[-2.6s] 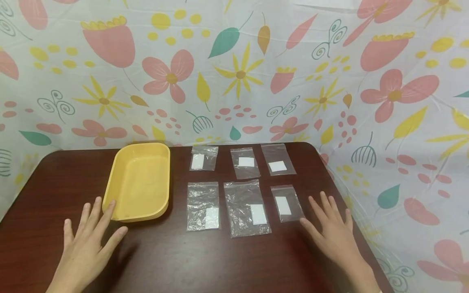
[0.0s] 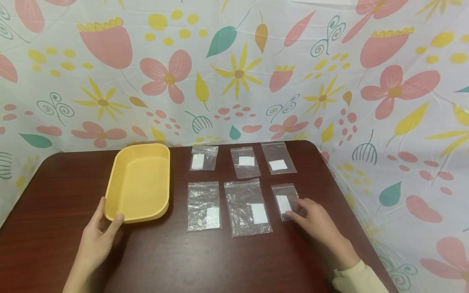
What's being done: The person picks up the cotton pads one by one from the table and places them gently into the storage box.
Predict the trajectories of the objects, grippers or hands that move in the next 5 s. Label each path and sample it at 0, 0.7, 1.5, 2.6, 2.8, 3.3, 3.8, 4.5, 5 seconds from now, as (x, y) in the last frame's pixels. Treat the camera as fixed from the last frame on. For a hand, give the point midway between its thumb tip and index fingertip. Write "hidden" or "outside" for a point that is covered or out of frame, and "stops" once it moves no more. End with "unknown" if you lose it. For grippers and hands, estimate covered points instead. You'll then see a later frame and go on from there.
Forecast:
small clear zip bag with white cotton pad: (287, 202) (287, 201) (287, 200) (287, 196) (286, 195) (282, 192) (279, 189) (269, 185) (253, 181)
right hand: (296, 206) (296, 210) (298, 212) (299, 207) (298, 206) (295, 203) (292, 201) (282, 196) (268, 192)

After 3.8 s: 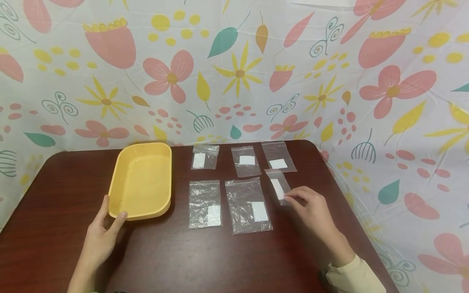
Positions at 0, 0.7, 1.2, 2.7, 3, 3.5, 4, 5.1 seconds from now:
small clear zip bag with white cotton pad: (279, 187) (269, 183) (253, 179) (191, 176) (178, 178) (153, 183) (137, 184) (141, 192)
right hand: (292, 198) (282, 194) (268, 190) (207, 185) (193, 186) (172, 189) (159, 189) (161, 194)

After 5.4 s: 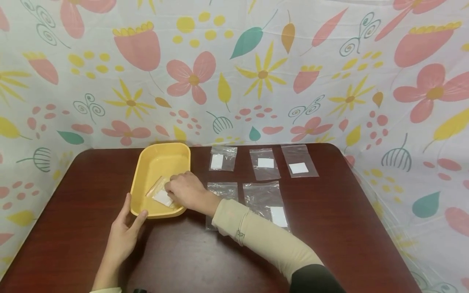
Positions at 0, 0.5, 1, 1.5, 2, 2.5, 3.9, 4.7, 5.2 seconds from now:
large clear zip bag with white cotton pad: (265, 206) (265, 206) (265, 206) (265, 206) (265, 206) (265, 206) (272, 211) (270, 214) (271, 210)
right hand: (179, 195) (175, 191) (205, 191) (254, 203) (284, 208) (286, 207) (286, 210) (285, 210) (285, 205)

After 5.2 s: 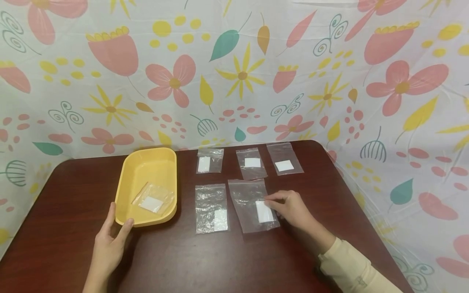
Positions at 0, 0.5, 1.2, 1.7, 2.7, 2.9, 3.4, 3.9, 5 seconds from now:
large clear zip bag with white cotton pad: (253, 206) (257, 192) (255, 189) (243, 188) (203, 190) (195, 190) (171, 190) (153, 189) (146, 190)
right hand: (272, 202) (276, 189) (274, 185) (262, 183) (221, 181) (213, 181) (190, 179) (172, 177) (164, 179)

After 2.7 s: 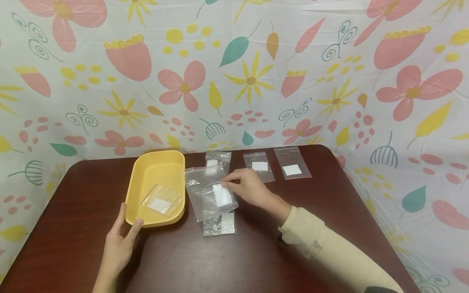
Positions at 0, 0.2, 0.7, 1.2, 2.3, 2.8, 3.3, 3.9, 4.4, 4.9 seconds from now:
large clear zip bag with white cotton pad: (210, 192) (202, 193) (180, 191) (162, 191) (156, 191) (156, 191) (158, 193) (162, 195) stops
right hand: (229, 184) (221, 183) (198, 181) (181, 179) (173, 181) (173, 182) (174, 182) (175, 183) (175, 185) (187, 191)

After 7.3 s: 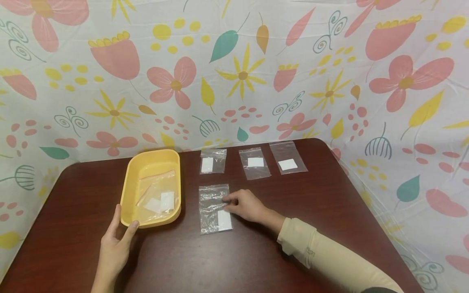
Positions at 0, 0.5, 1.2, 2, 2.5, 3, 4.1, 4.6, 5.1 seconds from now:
medium crinkled zip bag with white cotton pad: (215, 209) (215, 211) (215, 212) (211, 212) (208, 201) (209, 198) (178, 192) (158, 192) (155, 191)
right hand: (231, 205) (231, 206) (231, 207) (230, 201) (229, 191) (230, 188) (197, 181) (178, 178) (174, 177)

